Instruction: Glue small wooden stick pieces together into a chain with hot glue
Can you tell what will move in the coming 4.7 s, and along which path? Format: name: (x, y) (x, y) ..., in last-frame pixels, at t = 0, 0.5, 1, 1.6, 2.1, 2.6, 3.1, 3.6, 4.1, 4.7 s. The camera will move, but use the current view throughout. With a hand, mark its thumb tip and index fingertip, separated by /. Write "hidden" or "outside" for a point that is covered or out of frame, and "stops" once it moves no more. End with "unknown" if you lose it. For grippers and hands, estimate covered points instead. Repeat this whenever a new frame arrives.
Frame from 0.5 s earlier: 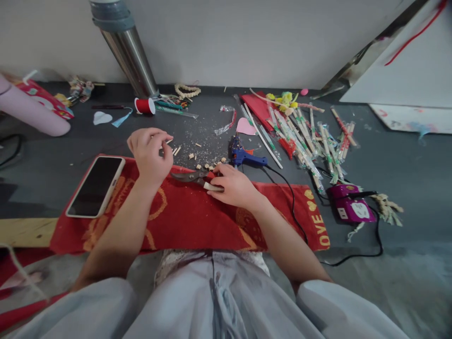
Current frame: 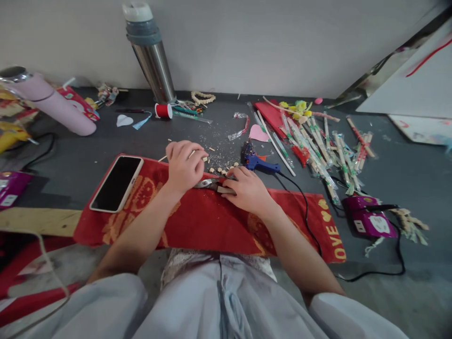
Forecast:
plastic-wrapped wooden chopsticks: hidden hidden hidden hidden hidden hidden hidden hidden (330, 113) (291, 114)
left hand: (197, 158)/(206, 158) (213, 168)/(218, 172) (217, 171)/(221, 175) stops
right hand: (223, 193)/(222, 186) (238, 177)/(240, 181) (302, 159)/(302, 159) (305, 151)/(309, 150) (313, 156)/(322, 155) (312, 156)/(320, 152) (314, 163)/(323, 157) (316, 165)/(321, 159) (331, 141)/(326, 144) (302, 132)/(299, 134)

